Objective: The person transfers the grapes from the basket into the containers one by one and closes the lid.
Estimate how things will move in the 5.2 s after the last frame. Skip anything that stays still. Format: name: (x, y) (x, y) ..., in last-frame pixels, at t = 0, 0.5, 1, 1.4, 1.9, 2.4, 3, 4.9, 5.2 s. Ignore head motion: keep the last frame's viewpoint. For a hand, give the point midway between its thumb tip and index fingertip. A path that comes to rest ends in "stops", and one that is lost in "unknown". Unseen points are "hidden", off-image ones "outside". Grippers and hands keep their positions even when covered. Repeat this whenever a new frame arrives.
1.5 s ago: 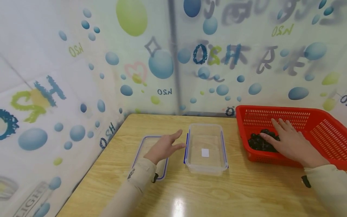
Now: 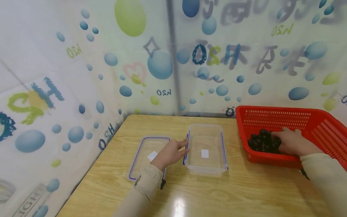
small loose bunch of dark grapes: (278, 141) (290, 143) (248, 117) (201, 126) (199, 134) (206, 141) (199, 139) (204, 137) (204, 137)
right hand: (275, 144) (283, 133) (245, 110) (202, 124) (196, 134) (201, 138) (196, 141) (254, 145) (252, 145)

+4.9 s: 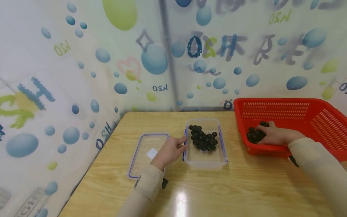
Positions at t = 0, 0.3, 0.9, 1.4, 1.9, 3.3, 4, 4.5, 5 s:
large dense bunch of dark grapes: (258, 134) (256, 133) (255, 117) (231, 115) (202, 145) (198, 148) (198, 149) (200, 152) (200, 152)
left hand: (184, 141) (184, 141) (184, 141) (185, 141) (185, 142) (184, 141) (184, 141) (156, 136) (130, 148)
right hand: (252, 138) (251, 138) (252, 121) (230, 123) (202, 148) (191, 153) (190, 151) (181, 140) (165, 151)

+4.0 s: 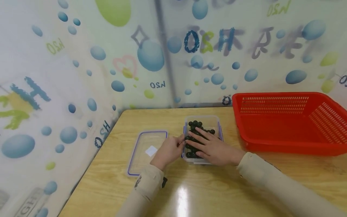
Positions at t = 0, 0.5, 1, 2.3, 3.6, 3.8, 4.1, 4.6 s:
clear plastic lid with blue rim: (149, 152) (149, 152) (148, 153) (194, 124) (207, 115) (205, 121) (204, 126) (202, 133)
left hand: (182, 139) (154, 134) (129, 146) (170, 119) (180, 115) (181, 118) (181, 121) (183, 128)
right hand: (189, 148) (179, 137) (163, 149) (210, 118) (226, 109) (224, 114) (221, 121) (217, 129)

